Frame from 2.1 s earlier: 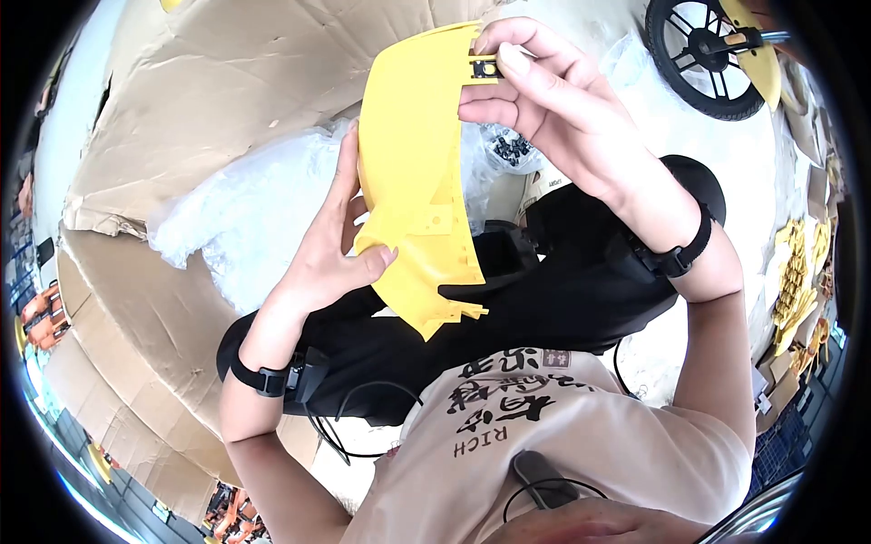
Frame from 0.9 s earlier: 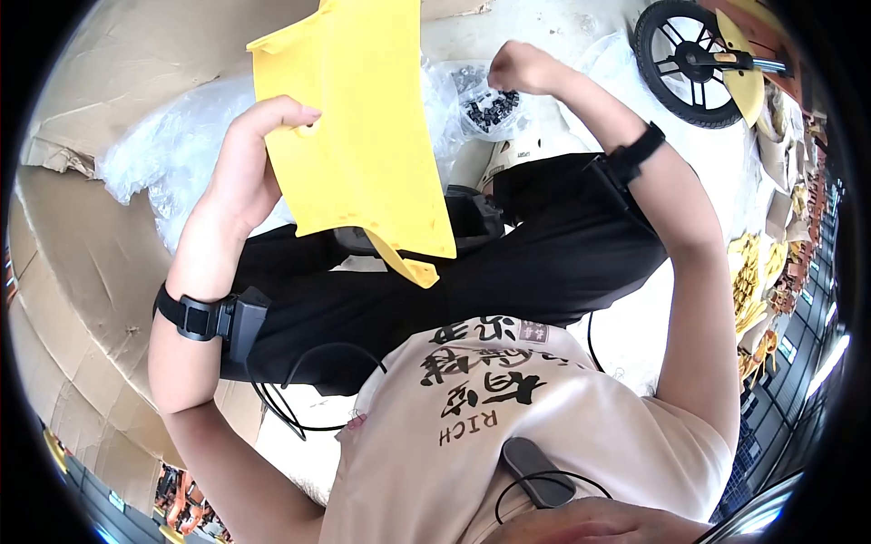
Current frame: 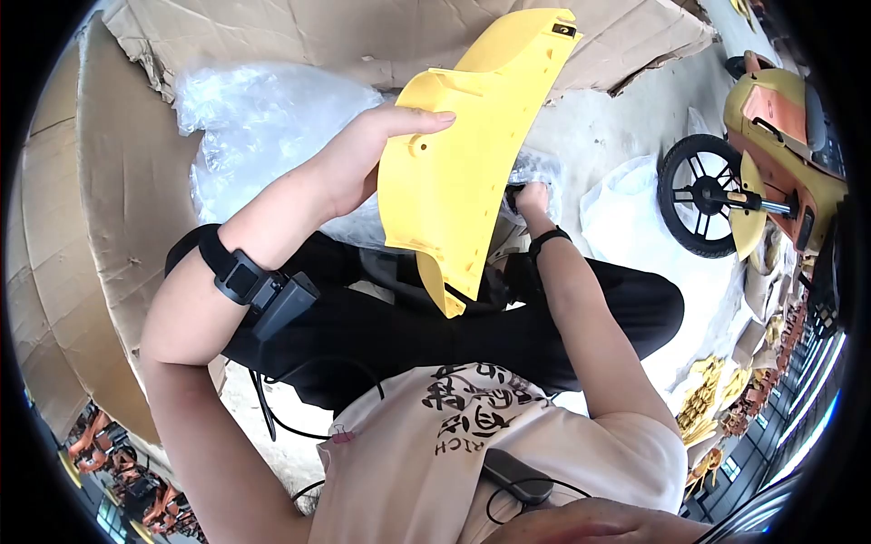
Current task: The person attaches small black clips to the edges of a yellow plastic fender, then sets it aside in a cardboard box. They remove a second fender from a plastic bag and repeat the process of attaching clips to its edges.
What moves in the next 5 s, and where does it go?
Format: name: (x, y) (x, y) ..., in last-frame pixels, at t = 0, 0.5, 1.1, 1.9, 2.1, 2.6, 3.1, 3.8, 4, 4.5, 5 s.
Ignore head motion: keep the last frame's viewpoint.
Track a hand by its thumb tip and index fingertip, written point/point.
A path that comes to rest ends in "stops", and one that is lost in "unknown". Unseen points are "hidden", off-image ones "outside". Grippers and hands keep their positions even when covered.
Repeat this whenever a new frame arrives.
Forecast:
yellow plastic fender: (460, 152) (453, 161) (453, 164) (461, 180) (461, 182) (485, 206) (483, 233) (481, 192) stops
handful of small black clips: hidden (527, 193) (527, 194) (551, 191) (555, 195) (533, 216) (534, 209) (574, 197) (580, 189) (563, 207) hidden
small black clip: (563, 29) hidden hidden hidden hidden hidden hidden (571, 97) (569, 96) (571, 111) (572, 125)
small black clip: hidden hidden hidden hidden hidden hidden hidden hidden (554, 180) (529, 194) (524, 202)
small black clip: hidden hidden hidden hidden hidden (514, 197) (483, 204) (473, 214) (471, 216) (465, 221) (463, 222)
left hand: (451, 114)/(460, 123) (453, 116)/(458, 123) (453, 121)/(462, 126) (451, 141)/(460, 149) (453, 142)/(461, 150) (486, 161)/(488, 176) (485, 181)/(489, 196) (473, 190)/(464, 133) (466, 190)/(453, 125) (464, 190)/(455, 126) (461, 196)/(458, 126)
right hand: (516, 191)/(526, 185) (536, 168)/(533, 166) (521, 172)/(515, 178) (560, 167)/(522, 170) (565, 174)/(522, 167) (532, 189)/(499, 189) (499, 201)/(488, 202) (582, 178)/(548, 158) (573, 184)/(542, 157) (548, 197)/(518, 183) (543, 204)/(530, 218)

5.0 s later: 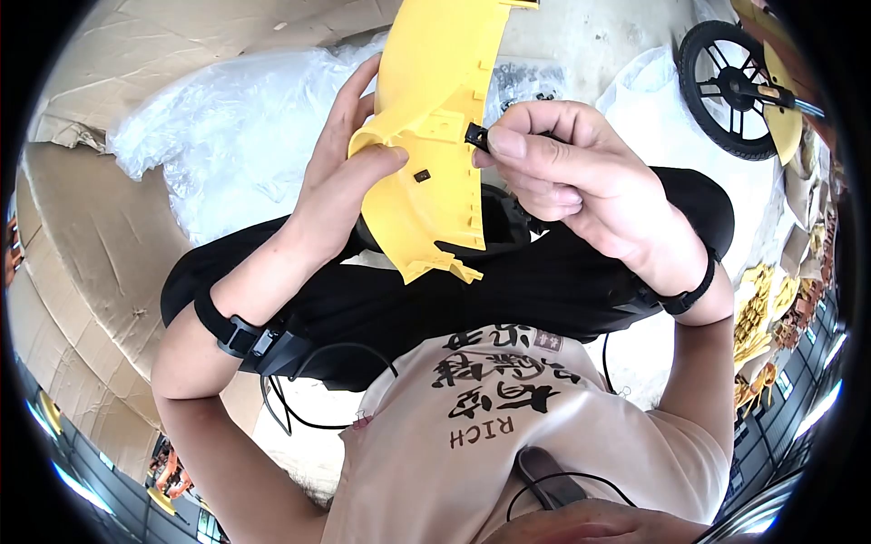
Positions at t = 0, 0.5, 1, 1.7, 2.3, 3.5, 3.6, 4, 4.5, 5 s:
yellow plastic fender: (429, 133) (434, 142) (450, 166) (428, 161) (409, 158) (419, 170) (416, 169) (420, 178) (417, 189) (408, 194)
handful of small black clips: hidden hidden hidden hidden hidden (538, 144) (540, 144) (535, 153) (515, 174) (484, 184)
small black clip: (535, 12) (544, 30) (544, 27) hidden hidden hidden hidden hidden hidden hidden
small black clip: (476, 136) (475, 153) (457, 135) (399, 60) hidden hidden hidden hidden hidden hidden
small black clip: (422, 175) (416, 183) (468, 231) (463, 227) (442, 203) (474, 155) (473, 154) (466, 170) (449, 189) (426, 196)
left hand: (403, 147)/(386, 59) (412, 157)/(391, 62) (424, 169)/(423, 78) (392, 138)/(418, 137) (377, 131)/(394, 128) (380, 100)/(403, 111) (381, 101)/(403, 113) (385, 109)/(406, 122) (380, 119)/(407, 133) (380, 128)/(410, 145)
right hand: (505, 134)/(494, 157) (500, 151)/(489, 175) (483, 127)/(463, 175) (492, 106)/(455, 146) (480, 197)/(468, 189) (493, 154)/(467, 144) (494, 157)/(473, 149) (482, 168)/(475, 160) (462, 190)/(464, 182) (437, 195)/(444, 189)

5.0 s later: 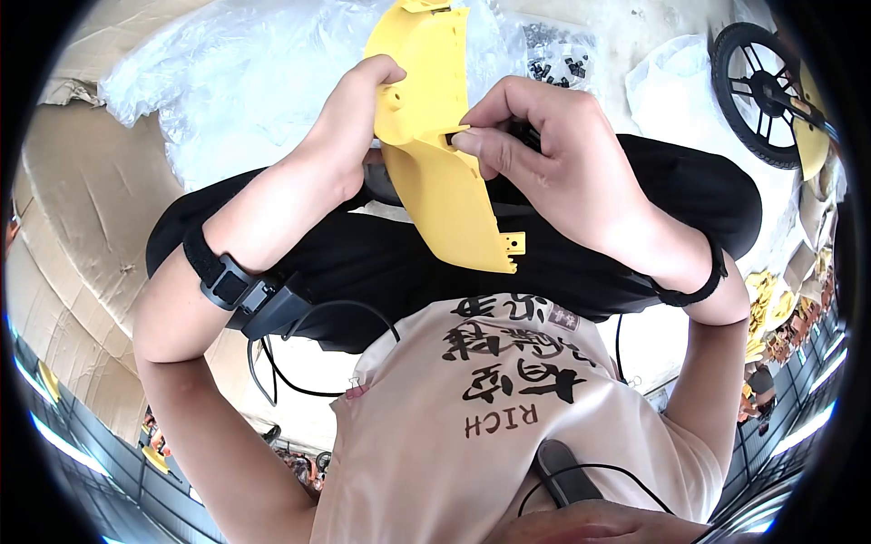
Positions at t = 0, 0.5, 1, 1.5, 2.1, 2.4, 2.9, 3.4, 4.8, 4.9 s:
yellow plastic fender: (429, 139) (437, 161) (446, 134) (447, 136) (418, 105) (381, 92) (372, 91) (374, 96) (381, 99) (385, 101)
handful of small black clips: (523, 132) (538, 111) (554, 91) (559, 95) (567, 91) hidden hidden hidden hidden hidden
small black clip: hidden (461, 15) outside outside hidden hidden hidden hidden hidden hidden
small black clip: (453, 139) (454, 143) (462, 119) (469, 143) (418, 75) (370, 65) (372, 50) (381, 54) (390, 62) (393, 59)
small black clip: hidden hidden hidden hidden (539, 61) (516, 126) (490, 157) (476, 168) (469, 174) (462, 178)
left hand: (403, 63)/(433, 87) (416, 73)/(442, 102) (399, 47)/(435, 65) (407, 49)/(441, 65) (370, 16)/(399, 38) (331, 10)/(359, 27) (324, 3)/(346, 15) (334, 5)/(351, 17) stops
right hand: (468, 138)/(475, 134) (476, 130)/(462, 145) (561, 34)/(492, 48) (563, 57)/(505, 50) (569, 61)/(505, 48) (532, 129)/(491, 110) (505, 155)/(476, 147) (492, 163)/(480, 167) (481, 172)/(481, 174) (479, 171)/(480, 174)

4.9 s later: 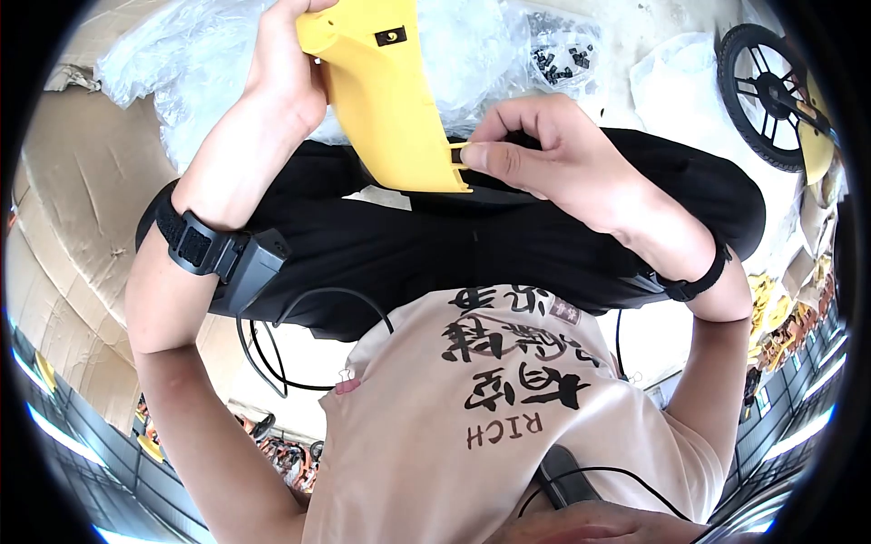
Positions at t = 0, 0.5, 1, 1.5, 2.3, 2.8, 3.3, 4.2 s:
yellow plastic fender: (381, 79) (393, 79) (394, 66) (368, 113) (89, 310) hidden hidden hidden
small black clip: (391, 37) (380, 20) (392, 34) (368, 57) hidden hidden hidden hidden
small black clip: (459, 156) (467, 157) (460, 171) (530, 165) hidden hidden hidden hidden
left hand: outside outside outside/(368, 5) (252, 73)/(324, 51) (100, 327)/(93, 311) unknown
right hand: (476, 150)/(478, 154) (486, 150)/(473, 170) (473, 160)/(469, 162) (605, 100)/(577, 121) outside outside outside outside

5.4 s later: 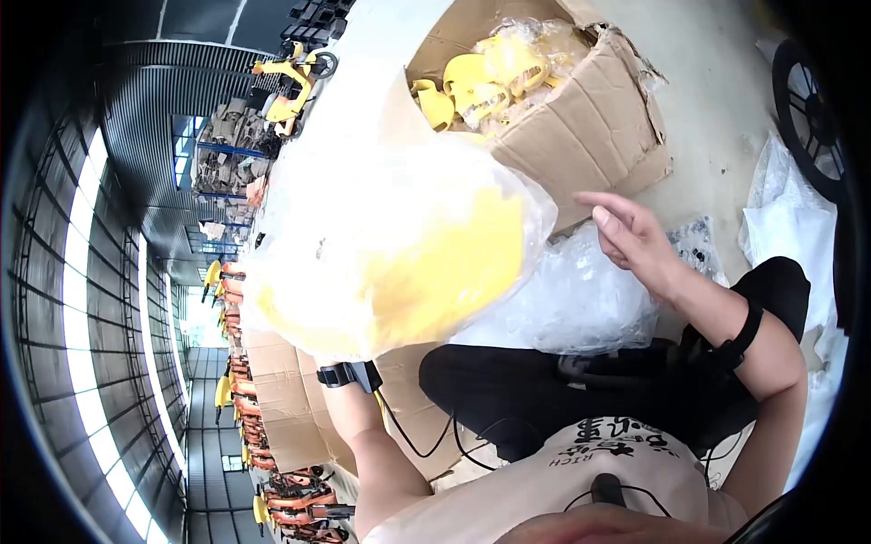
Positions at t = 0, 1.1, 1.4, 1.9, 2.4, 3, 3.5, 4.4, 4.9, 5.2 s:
yellow plastic fender: (415, 265) (449, 326) (451, 356) (471, 303) (446, 334) (539, 274) (539, 274) (539, 274) (546, 268) (526, 266)
clear plastic bag: (395, 238) (494, 300) (438, 347) (439, 305) (405, 323) (330, 329) (520, 281) (478, 276) hidden hidden
left hand: (293, 271)/(292, 252) (335, 331)/(324, 324) (378, 321)/(383, 337) (301, 329)/(325, 314) (255, 323)/(289, 306) (166, 350)/(163, 322) (506, 323)/(500, 297) (523, 247)/(516, 243) (545, 269)/(543, 263) (503, 284)/(507, 273)
right hand: (598, 210)/(578, 208) (665, 163)/(653, 157) (643, 164)/(633, 159) (595, 234)/(588, 225) (577, 298)/(576, 278) (538, 319)/(535, 285) (509, 298)/(513, 305) (597, 253)/(592, 265) (607, 250)/(602, 263) (610, 250)/(602, 262)

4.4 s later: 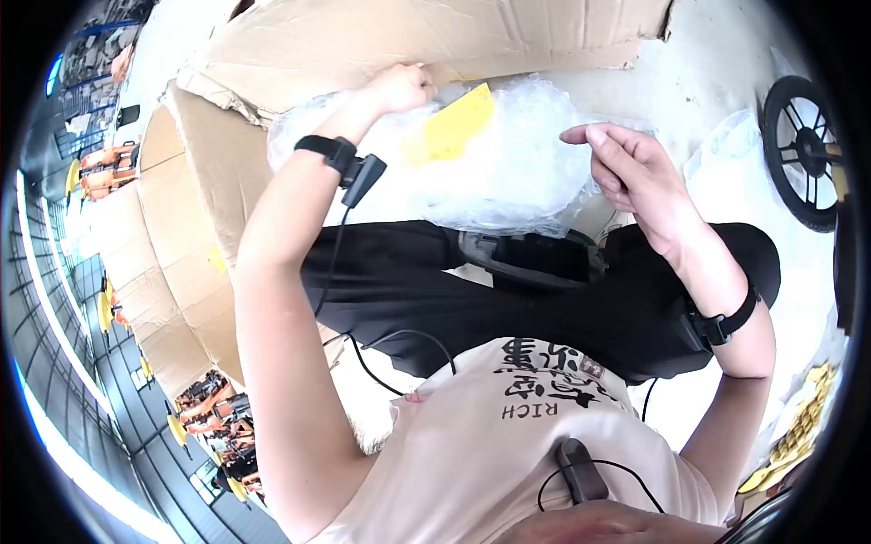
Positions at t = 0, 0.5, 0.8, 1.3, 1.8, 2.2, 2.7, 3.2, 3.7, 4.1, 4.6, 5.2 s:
yellow plastic fender: (452, 128) (462, 122) (464, 116) (496, 154) (527, 202) (533, 213) (526, 161) (515, 161) (517, 149) (519, 145) (533, 144) (535, 149)
small black clip: hidden hidden hidden hidden hidden hidden hidden hidden (603, 121) (612, 121) (621, 111) (618, 115)
left hand: (431, 91)/(419, 85) (454, 124)/(452, 116) (409, 138)/(414, 123) (384, 117)/(394, 69) (442, 75)/(471, 77) (480, 129)/(522, 161) (454, 134)/(487, 118) (466, 164)/(491, 115) (474, 170)/(492, 108) (485, 170)/(481, 100) (499, 169)/(487, 100) (487, 191)/(500, 105)
right hand: (592, 130)/(567, 141) (600, 129)/(577, 142) (599, 130)/(574, 140) (571, 221)/(541, 190) (571, 230)/(574, 217) (582, 252)/(575, 238) (650, 125)/(592, 132) (620, 130)/(586, 134) (619, 121)/(582, 104) (627, 114)/(596, 109) (634, 113)/(608, 117) (633, 121)/(612, 125)

